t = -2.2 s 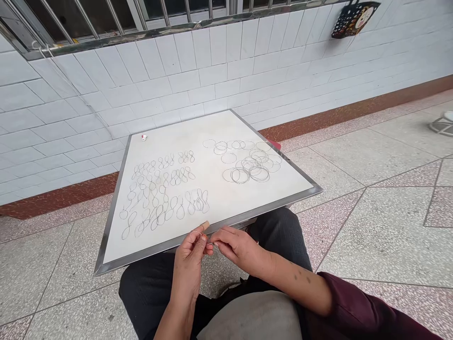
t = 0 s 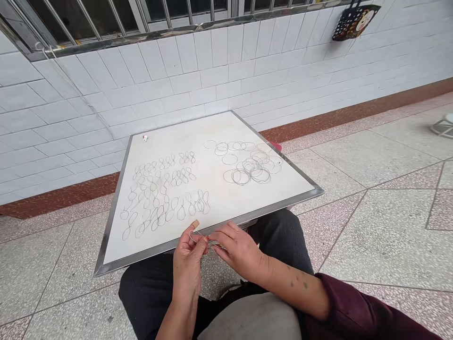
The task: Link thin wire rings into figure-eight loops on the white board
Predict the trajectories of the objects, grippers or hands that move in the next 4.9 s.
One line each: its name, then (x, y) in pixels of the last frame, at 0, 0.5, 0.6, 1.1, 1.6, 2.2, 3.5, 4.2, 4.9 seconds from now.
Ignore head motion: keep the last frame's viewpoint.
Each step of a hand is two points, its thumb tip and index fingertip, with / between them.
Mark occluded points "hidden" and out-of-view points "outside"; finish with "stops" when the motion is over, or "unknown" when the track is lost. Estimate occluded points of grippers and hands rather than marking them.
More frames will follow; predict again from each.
thin wire figure-eight loop: (209, 243) (210, 241) (211, 241) (211, 240) (211, 231) (216, 229) (221, 227) (220, 222) (226, 224)
left hand: (207, 234)/(198, 222) (207, 235)/(195, 220) (208, 236)/(195, 219) (208, 236)/(198, 219) (212, 226)/(198, 210) (214, 223)/(201, 211) (224, 214)/(210, 202) (224, 212)/(212, 198) (230, 224)/(217, 203)
right hand: (214, 245)/(208, 242) (214, 239)/(211, 242) (214, 239)/(212, 242) (213, 239)/(212, 243) (215, 232)/(212, 236) (218, 225)/(218, 229) (222, 220)/(221, 228) (223, 222)/(222, 226) (224, 214)/(228, 212)

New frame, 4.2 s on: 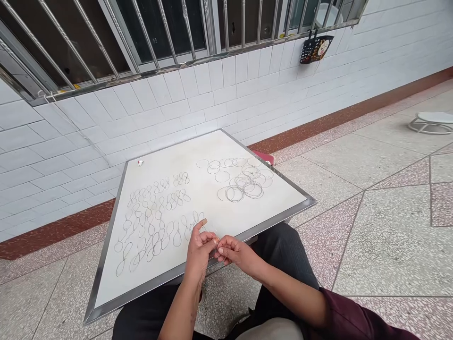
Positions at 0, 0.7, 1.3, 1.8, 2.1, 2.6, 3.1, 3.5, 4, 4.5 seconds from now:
thin wire figure-eight loop: (217, 246) (223, 248) (215, 222) (213, 220) (214, 221) (210, 222) (210, 222) (208, 221) (206, 213) (203, 210)
left hand: (219, 236)/(207, 220) (226, 248)/(213, 225) (215, 228)/(207, 218) (217, 242)/(220, 232) (215, 241)/(219, 231) (205, 286)/(211, 280) (192, 313)/(197, 305) (200, 251)/(202, 233) (199, 243)/(199, 227) (195, 239)/(196, 223)
right hand: (219, 247)/(219, 250) (219, 238)/(224, 235) (212, 216)/(214, 218) (210, 212)/(209, 211) (218, 214)/(214, 211) (229, 231)/(221, 230) (222, 233)/(213, 231) (208, 235)/(202, 230) (206, 224)/(200, 222) (205, 220)/(200, 218)

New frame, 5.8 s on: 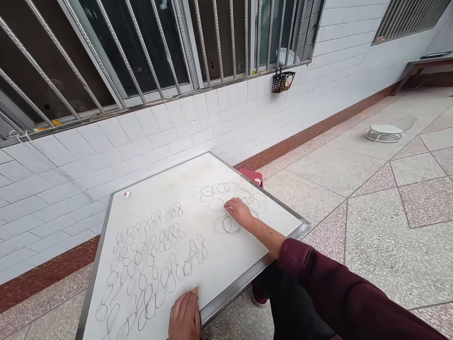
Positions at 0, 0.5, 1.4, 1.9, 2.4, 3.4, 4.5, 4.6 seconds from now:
thin wire ring: (217, 204) (218, 207) (217, 207) (215, 209) (195, 266) outside outside outside
left hand: (194, 303)/(199, 291) (194, 304)/(199, 293) (194, 307)/(200, 293) (194, 309)/(201, 294) (173, 295)/(182, 282) outside/(202, 339) outside/(210, 330) outside/(212, 331)
right hand: (228, 208)/(225, 209) (223, 208)/(222, 211) (222, 211)/(223, 213) (223, 207)/(222, 209) (207, 265)/(201, 273) (216, 327)/(210, 325) outside outside

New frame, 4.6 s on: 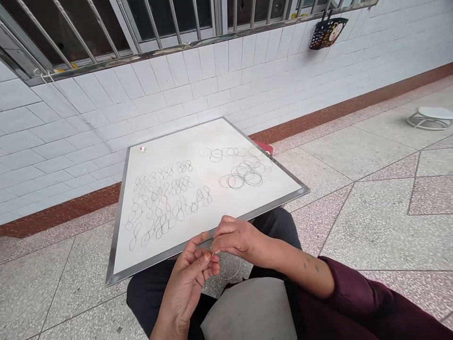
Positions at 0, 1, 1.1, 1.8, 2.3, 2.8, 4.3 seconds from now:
thin wire ring: (226, 265) (204, 246) (203, 245) (203, 251) (199, 243) (203, 248) (213, 255)
left hand: (211, 251)/(210, 235) (191, 245)/(181, 231) (190, 244)/(181, 233) (186, 245)/(175, 234) (191, 245)/(179, 235) (205, 246)/(194, 234) (212, 252)/(201, 232)
right hand: (215, 252)/(212, 254) (221, 236)/(213, 243) (223, 234)/(213, 244) (215, 250)/(214, 250) (205, 260)/(204, 248) (204, 256)/(202, 248) (212, 265)/(210, 256)

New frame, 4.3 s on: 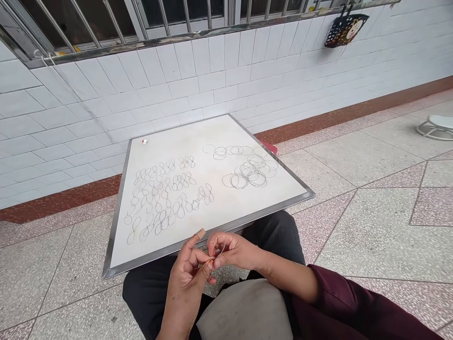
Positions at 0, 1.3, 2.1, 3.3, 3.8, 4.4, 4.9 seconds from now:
left hand: (214, 255)/(202, 232) (211, 257)/(201, 233) (212, 255)/(207, 238) (216, 258)/(207, 242) (219, 265)/(215, 250) (216, 259)/(205, 241) (216, 262)/(198, 238)
right hand: (214, 267)/(211, 258) (211, 260)/(210, 259) (213, 263)/(210, 258) (215, 266)/(211, 260) (217, 267)/(214, 263) (214, 266)/(205, 253) (210, 258)/(208, 256)

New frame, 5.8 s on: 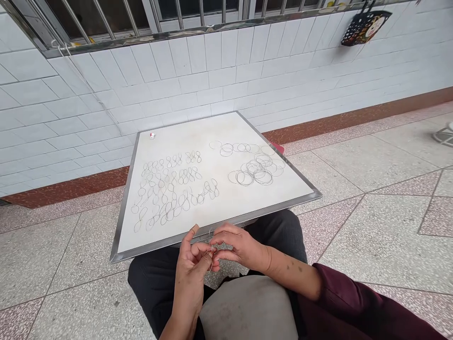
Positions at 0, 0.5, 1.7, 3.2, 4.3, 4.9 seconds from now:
left hand: (213, 248)/(198, 227) (211, 247)/(198, 227) (214, 247)/(198, 226) (217, 251)/(204, 227) (215, 248)/(202, 229) (214, 249)/(206, 233)
right hand: (214, 261)/(209, 247) (213, 261)/(208, 248) (215, 262)/(210, 234) (216, 250)/(217, 251) (218, 250)/(217, 249) (217, 247)/(217, 245)

